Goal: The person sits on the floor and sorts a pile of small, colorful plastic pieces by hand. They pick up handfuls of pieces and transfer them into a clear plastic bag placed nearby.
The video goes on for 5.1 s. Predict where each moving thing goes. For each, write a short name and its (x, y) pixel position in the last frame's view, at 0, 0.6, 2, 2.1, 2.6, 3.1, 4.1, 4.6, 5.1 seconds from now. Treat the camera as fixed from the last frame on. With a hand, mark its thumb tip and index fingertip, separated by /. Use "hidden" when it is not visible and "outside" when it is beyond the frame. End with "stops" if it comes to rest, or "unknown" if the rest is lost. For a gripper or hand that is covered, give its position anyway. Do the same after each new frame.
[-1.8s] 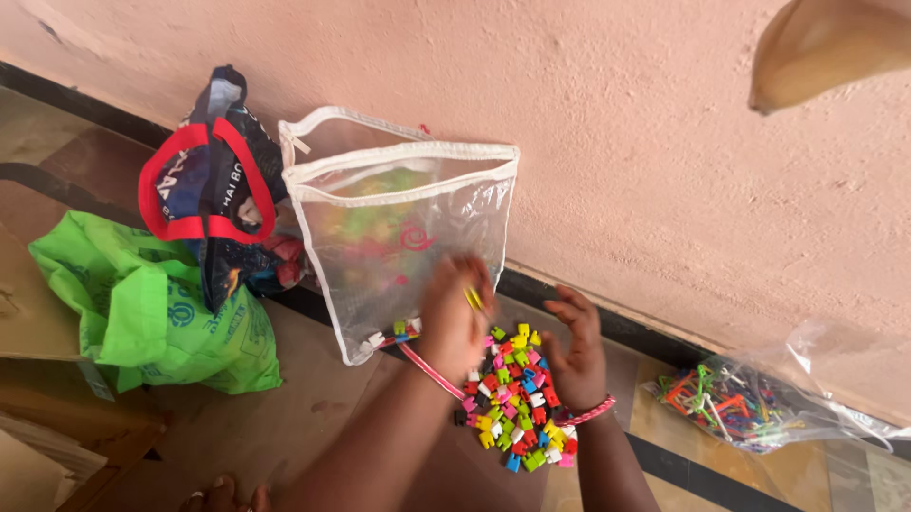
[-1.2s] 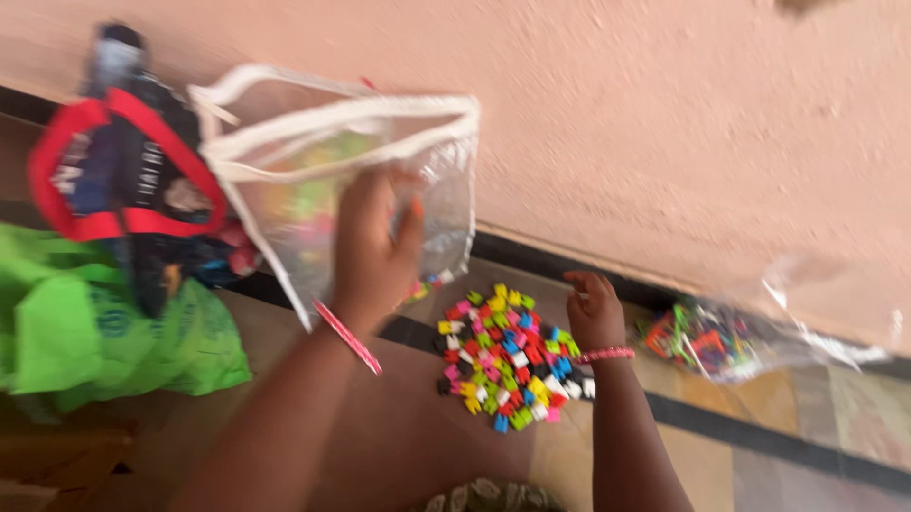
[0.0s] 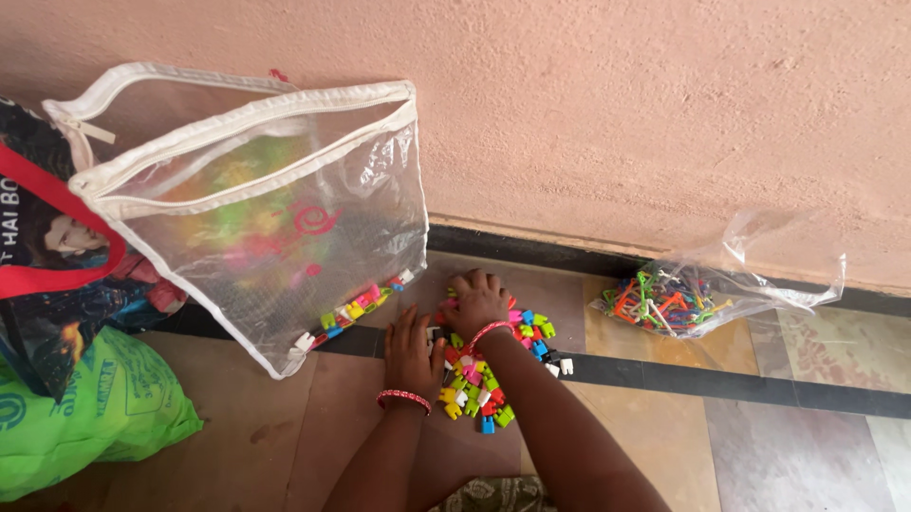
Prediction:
pile of colorful plastic pieces: (491, 363) (497, 363) (497, 363) (497, 363) (497, 363) (498, 346) (507, 345) (510, 356) (510, 356)
handful of colorful plastic pieces: hidden (434, 312) (347, 234) (382, 312) hidden hidden hidden hidden hidden
handful of colorful plastic pieces: hidden hidden hidden hidden hidden hidden (467, 336) (498, 349) (291, 68)
left hand: (441, 339)/(426, 314) (444, 313)/(440, 300) (336, 119)/(331, 114) (344, 132)/(329, 123) (416, 229)/(419, 188) (475, 365)/(440, 318) (469, 328)/(463, 312) (491, 309)/(503, 309) (311, 75)/(328, 67)
right hand: (443, 308)/(452, 288) (548, 283)/(544, 278) (576, 272)/(573, 259) (573, 270)/(570, 256) (556, 301)/(547, 284) (543, 351)/(531, 353) (540, 321)/(542, 296) (549, 302)/(544, 286) (529, 313)/(523, 293)

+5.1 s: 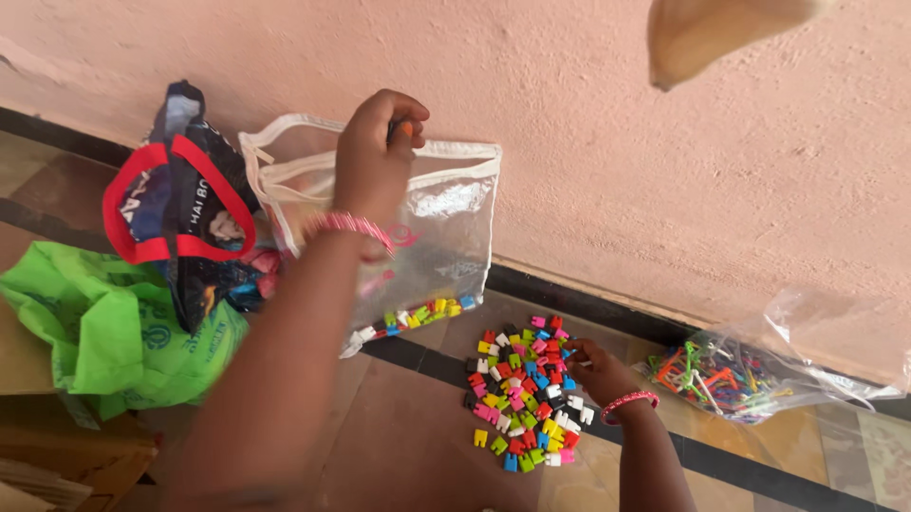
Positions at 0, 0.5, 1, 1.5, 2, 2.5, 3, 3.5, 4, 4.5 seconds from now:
pile of colorful plastic pieces: (528, 394) (528, 394) (537, 375) (531, 361) (528, 360) (543, 350) (521, 356) stops
handful of colorful plastic pieces: hidden hidden hidden hidden (504, 372) (519, 370) (534, 382) (480, 283) hidden hidden
left hand: (410, 138)/(421, 134) (452, 191)/(453, 187) (555, 484)/(577, 464) (524, 395)/(527, 378) (504, 355)/(506, 348) (515, 355)/(518, 348) (523, 357)/(536, 358) (494, 272)/(495, 274) (407, 168)/(397, 168) (502, 457)/(495, 386)
right hand: (569, 365)/(567, 346) (595, 387)/(598, 379) (592, 412)/(591, 401) (554, 404)/(567, 360) (549, 394)/(559, 366) (557, 386)/(552, 365) (552, 372)/(552, 356) (571, 350)/(571, 341) (569, 360)/(568, 345) (572, 408)/(559, 403)

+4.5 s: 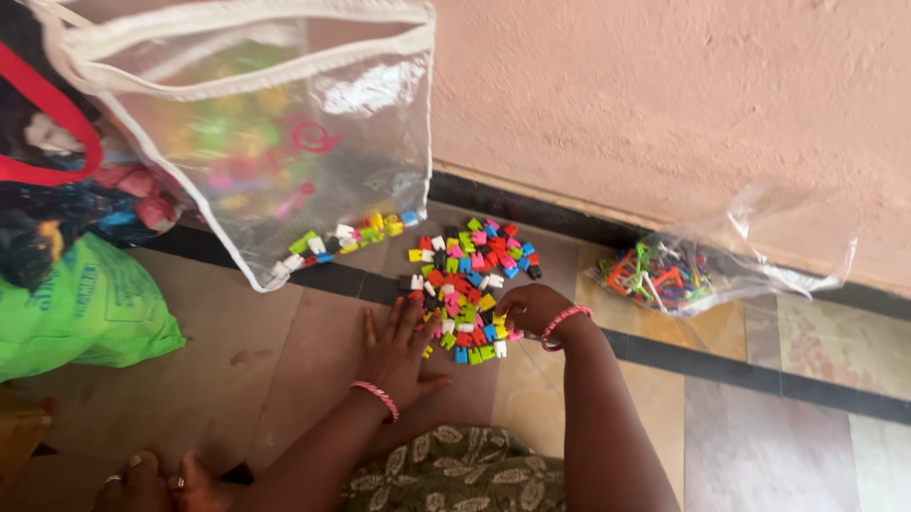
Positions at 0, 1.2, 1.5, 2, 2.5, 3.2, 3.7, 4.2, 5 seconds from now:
pile of colorful plastic pieces: (468, 287) (472, 273) (472, 272) (471, 265) (462, 279) (462, 279) (462, 279) (467, 278) (481, 272)
handful of colorful plastic pieces: hidden hidden (442, 285) (459, 292) (470, 300) hidden hidden hidden hidden
left hand: (446, 377)/(434, 307) (456, 295)/(441, 268) (450, 276)/(444, 261) (447, 271)/(458, 268) (460, 275)/(475, 272) (300, 9)/outside (384, 171)/(377, 154) (456, 321)/(419, 277) (451, 257)/(469, 260)
right hand: (515, 319)/(501, 315) (493, 309)/(495, 279) (488, 304)/(490, 276) (495, 301)/(489, 281) (493, 288)/(487, 275) (474, 319)/(474, 277) (477, 311)/(469, 291) (495, 303)/(487, 292) (493, 277)/(487, 261)

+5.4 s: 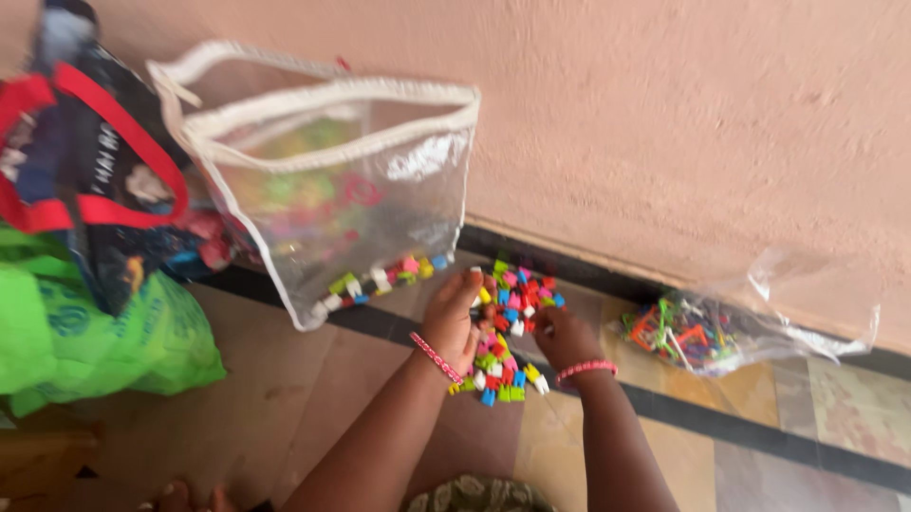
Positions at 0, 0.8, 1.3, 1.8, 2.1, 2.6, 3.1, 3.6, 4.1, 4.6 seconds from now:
pile of colorful plastic pieces: (508, 324) (508, 324) (508, 324) (509, 307) (507, 306) stops
handful of colorful plastic pieces: hidden hidden hidden hidden hidden hidden (468, 341) (484, 349) (478, 356) (486, 353)
left hand: (473, 271)/(481, 278) (433, 270)/(431, 239) (500, 395)/(481, 326) (497, 380)/(477, 321) (495, 373)/(476, 324) (494, 368)/(479, 326) (474, 336)/(473, 324) (479, 325)/(487, 332) (473, 336)/(475, 329) (482, 339)/(485, 332)
right hand: (535, 324)/(534, 316) (552, 364)/(545, 362) (536, 371)/(533, 375) (509, 397)/(515, 323) (503, 379)/(516, 323) (513, 348)/(518, 327) (532, 336)/(534, 324) (535, 361)/(547, 335) (516, 367)/(533, 330) (517, 357)/(520, 331)

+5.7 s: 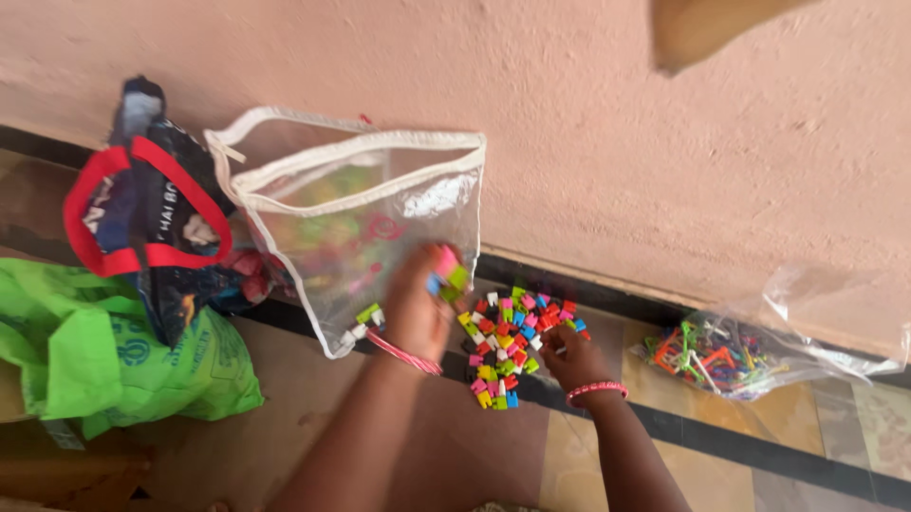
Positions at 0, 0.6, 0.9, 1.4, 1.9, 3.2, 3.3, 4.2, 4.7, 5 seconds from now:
handful of colorful plastic pieces: hidden hidden hidden (488, 375) (479, 382) (496, 384) (498, 381) (496, 354) (379, 234) hidden
left hand: (431, 248)/(445, 254) (399, 164)/(400, 155) (481, 339)/(480, 329) (477, 351)/(486, 352) (471, 349)/(482, 358) (486, 356)/(497, 360) (485, 355)/(499, 360) (495, 318)/(498, 321) (381, 156)/(381, 142) (458, 289)/(462, 287)
right hand: (541, 350)/(544, 341) (547, 355)/(548, 345) (548, 358)/(546, 349) (535, 364)/(537, 352) (525, 361)/(517, 345) (536, 359)/(536, 344) (530, 359)/(530, 343) (543, 349)/(546, 341) (551, 352)/(550, 341) (566, 368)/(563, 361)

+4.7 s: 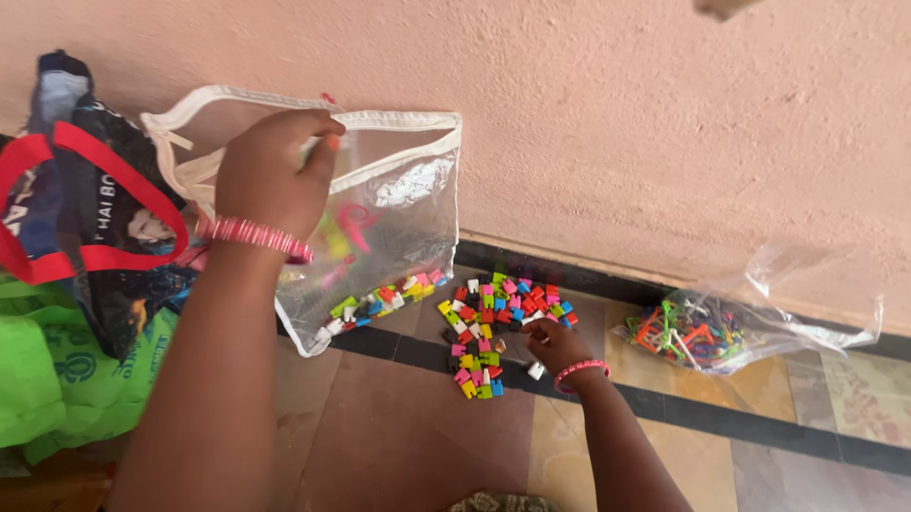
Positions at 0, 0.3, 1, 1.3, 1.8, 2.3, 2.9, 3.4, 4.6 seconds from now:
handful of colorful plastic pieces: hidden hidden (487, 385) (494, 385) (494, 380) (496, 381) (497, 381) (498, 382) (415, 277)
left hand: (337, 141)/(335, 125) (430, 285)/(435, 282) (483, 346)/(499, 355) (485, 351)/(497, 354) (487, 355)/(501, 360) (490, 355)/(505, 363) (488, 355)/(502, 357) (491, 355)/(504, 358) (406, 231)/(406, 229)
right hand: (527, 341)/(526, 330) (543, 356)/(539, 349) (547, 349)/(545, 340) (541, 362)/(550, 346) (538, 351)/(543, 328) (578, 331)/(572, 315) (535, 368)/(554, 359) (533, 350)/(537, 344) (555, 342)/(546, 324)

